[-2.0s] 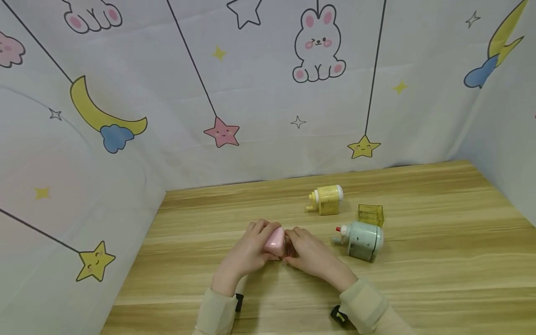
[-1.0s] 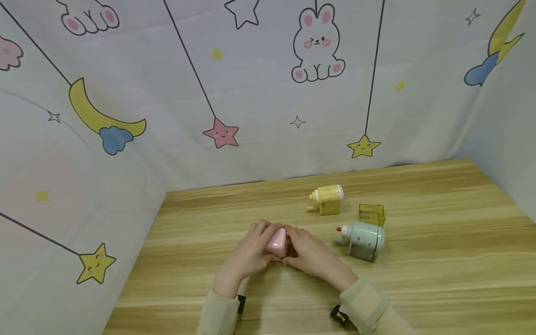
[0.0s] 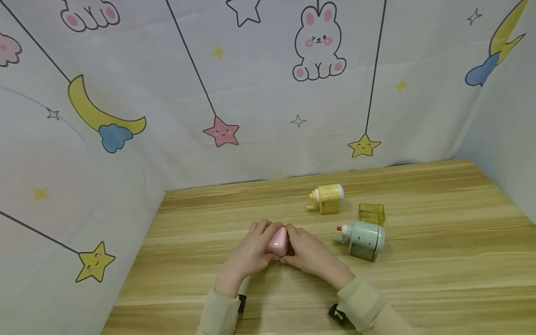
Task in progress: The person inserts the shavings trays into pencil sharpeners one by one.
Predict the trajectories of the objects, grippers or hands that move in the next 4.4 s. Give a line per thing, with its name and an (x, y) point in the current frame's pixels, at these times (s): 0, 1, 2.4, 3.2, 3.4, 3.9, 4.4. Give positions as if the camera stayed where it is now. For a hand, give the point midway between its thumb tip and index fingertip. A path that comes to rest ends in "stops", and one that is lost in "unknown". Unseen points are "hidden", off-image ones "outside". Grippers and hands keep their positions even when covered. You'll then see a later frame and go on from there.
left hand: (276, 239) (276, 239) (276, 239) (277, 239) (278, 238) (284, 235) (288, 233)

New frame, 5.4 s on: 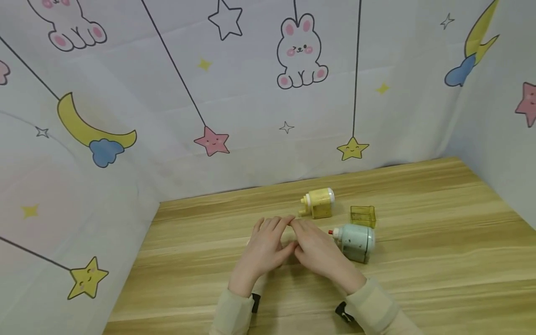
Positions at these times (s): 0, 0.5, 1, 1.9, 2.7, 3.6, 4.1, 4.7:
left hand: (290, 228) (295, 223) (298, 217) (302, 209) unknown
right hand: (288, 232) (293, 227) (296, 222) (313, 216) (345, 202) (354, 206) stops

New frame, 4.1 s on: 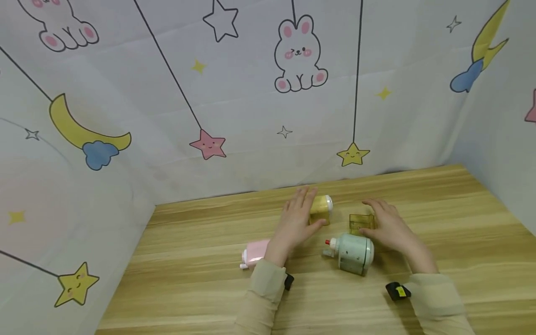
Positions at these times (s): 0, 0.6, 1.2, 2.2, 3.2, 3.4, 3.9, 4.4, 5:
yellow pencil sharpener: (320, 207) (323, 207) (324, 206) (325, 207) (332, 211) (333, 212) (337, 214) (340, 215) (343, 215)
left hand: (315, 203) (319, 203) (322, 203) (320, 205) (328, 209) (329, 209) (332, 211) (336, 212) (339, 212)
right hand: (355, 213) (354, 215) (353, 220) (354, 221) (350, 220) (349, 220) (347, 221) (345, 220) (342, 218)

